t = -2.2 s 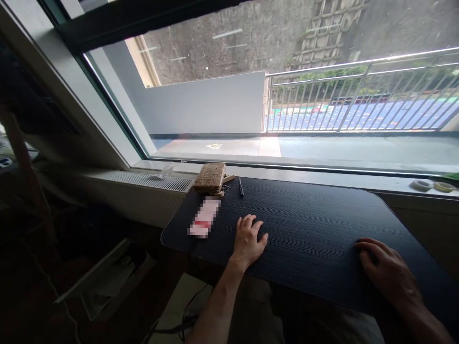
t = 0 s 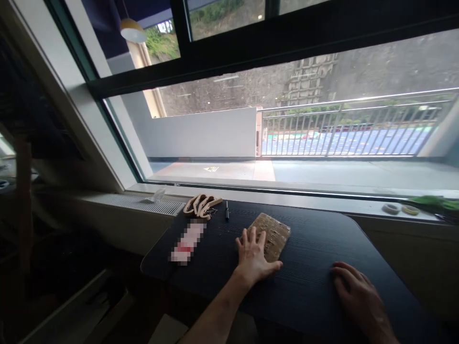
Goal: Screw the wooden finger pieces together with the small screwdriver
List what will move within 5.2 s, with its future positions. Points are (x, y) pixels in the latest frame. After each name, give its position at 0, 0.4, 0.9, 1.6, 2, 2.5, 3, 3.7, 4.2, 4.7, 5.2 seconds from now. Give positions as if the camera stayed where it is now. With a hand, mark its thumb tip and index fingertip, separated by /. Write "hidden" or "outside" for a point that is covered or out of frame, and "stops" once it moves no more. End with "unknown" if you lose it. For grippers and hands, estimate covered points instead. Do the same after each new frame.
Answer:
brown cardboard block: (269, 236) (270, 245) (273, 244) (275, 243) (259, 253) (260, 264) (260, 265) (260, 269) (260, 265) (264, 255) (262, 265)
small black screwdriver: (227, 210) (227, 210) (227, 210) (240, 217) (219, 238) (221, 238) (224, 238) (216, 247) (219, 251) (271, 247) (289, 253)
left hand: (284, 266)/(266, 232) (257, 246)/(250, 239) (259, 247)/(255, 240) (239, 227)/(239, 218) (231, 239)/(236, 239) (236, 246)/(230, 238) (244, 249)/(234, 237) (238, 256)/(228, 246) (228, 252)/(227, 246) (269, 261)/(271, 243) (246, 248)/(242, 240)
right hand: (337, 278)/(332, 273) (296, 265)/(291, 261) (290, 260)/(293, 246) (296, 263)/(293, 246) (290, 277)/(279, 261) (286, 282)/(286, 264) (286, 268)/(286, 253) (288, 267)/(284, 255) (275, 238)/(273, 232) (268, 253)/(263, 253) (290, 257)/(288, 254)

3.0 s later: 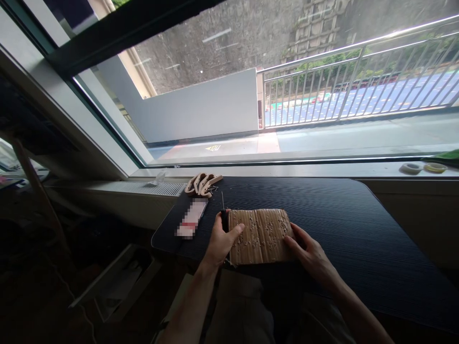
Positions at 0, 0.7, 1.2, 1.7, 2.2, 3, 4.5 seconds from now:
brown cardboard block: (260, 236) (259, 239) (260, 235) (262, 227) (262, 235) (267, 239) (260, 207)
small black screwdriver: (224, 213) (217, 222) (220, 226) (271, 218) (290, 222) (301, 210) (294, 179)
left hand: (241, 223)/(231, 211) (235, 229)/(226, 220) (226, 226)/(225, 221) (267, 232)/(270, 215) (245, 221)/(242, 213) (253, 219)/(249, 209) (255, 215)/(249, 197)
right hand: (287, 237)/(287, 223) (288, 237)/(285, 225) (275, 209)/(273, 203) (266, 225)/(262, 225) (291, 227)/(289, 223) (285, 214)/(285, 209) (279, 161)/(274, 166)

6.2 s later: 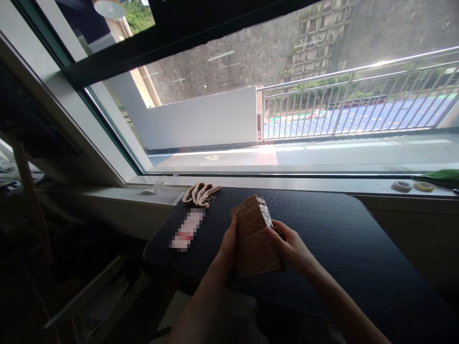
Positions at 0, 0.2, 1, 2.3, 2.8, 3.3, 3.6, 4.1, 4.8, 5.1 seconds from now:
brown cardboard block: (255, 236) (261, 238) (264, 242) stops
small black screwdriver: hidden hidden hidden hidden hidden (293, 233) (296, 233) (299, 235) (302, 241) (336, 243)
curved wooden hook piece: (188, 194) (188, 194) (188, 194) (188, 194) (195, 192) (205, 188) (241, 218) (249, 235) (261, 256) (291, 243)
left hand: (236, 217)/(248, 222) (245, 222)/(248, 217) (250, 227)/(246, 216) (181, 191)/(178, 190) unknown
right hand: (268, 230)/(262, 227) (277, 232)/(273, 239) (280, 240)/(276, 238) unknown

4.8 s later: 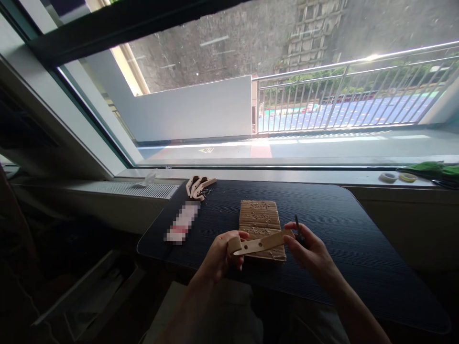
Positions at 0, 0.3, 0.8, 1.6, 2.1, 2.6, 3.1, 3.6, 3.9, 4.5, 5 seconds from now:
brown cardboard block: (261, 229) (262, 230) (270, 254) (270, 254) (270, 248) (268, 237) (256, 257) (258, 259) (259, 258) (251, 254) (245, 257)
small black screwdriver: (298, 230) (330, 231) (356, 224) (340, 212) (362, 227) (386, 242) (378, 247) (373, 247) (346, 245) (356, 237) (353, 237)
curved wooden hook piece: (258, 246) (287, 232) (302, 224) (297, 216) (311, 221) (324, 228) (320, 234) (317, 237) (298, 243) (310, 230) (309, 231)
left hand: (239, 232)/(249, 237) (249, 235)/(251, 224) (256, 273)/(257, 250) (240, 227)/(243, 213) (250, 235)/(247, 220) (258, 233)/(252, 212) (248, 261)/(233, 237) (243, 269)/(230, 242) (242, 281)/(230, 255) (219, 270)/(229, 264) (216, 270)/(223, 268)
right hand: (285, 236)/(282, 228) (312, 231)/(308, 228) (334, 223)/(329, 219) (322, 213)/(320, 212) (340, 225)/(336, 221) (359, 237)/(354, 234) (352, 241)/(348, 239) (347, 244)/(344, 241) (326, 246)/(322, 242) (334, 235)/(333, 233) (333, 235)/(332, 232)

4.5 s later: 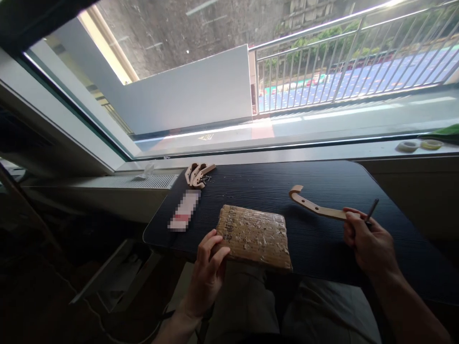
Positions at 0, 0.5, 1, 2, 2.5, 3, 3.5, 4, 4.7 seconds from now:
brown cardboard block: (255, 237) (251, 238) (253, 235) (255, 235) (255, 234) (258, 233) (250, 211) (265, 245) (270, 243)
small black screwdriver: (371, 213) (367, 214) (367, 213) (368, 213) (368, 215) (368, 215) (367, 215) (359, 217) (327, 185)
curved wooden hook piece: (317, 209) (316, 210) (316, 209) (318, 209) (318, 210) (317, 210) (316, 211) (312, 212) (282, 199)
left hand: (221, 255)/(231, 249) (218, 256)/(225, 254) (220, 254)/(225, 252) (223, 250)/(231, 238) (222, 246)/(230, 236) (221, 245)/(230, 232) (225, 220)/(223, 215) (241, 249)/(234, 235) (238, 215)/(231, 199)

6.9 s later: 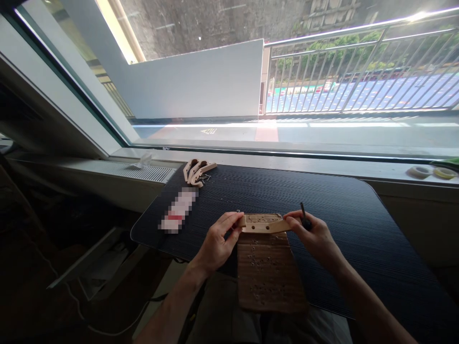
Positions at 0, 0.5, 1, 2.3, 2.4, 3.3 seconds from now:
curved wooden hook piece: (265, 227) (265, 228) (265, 228) (266, 228) (266, 229) (261, 218)

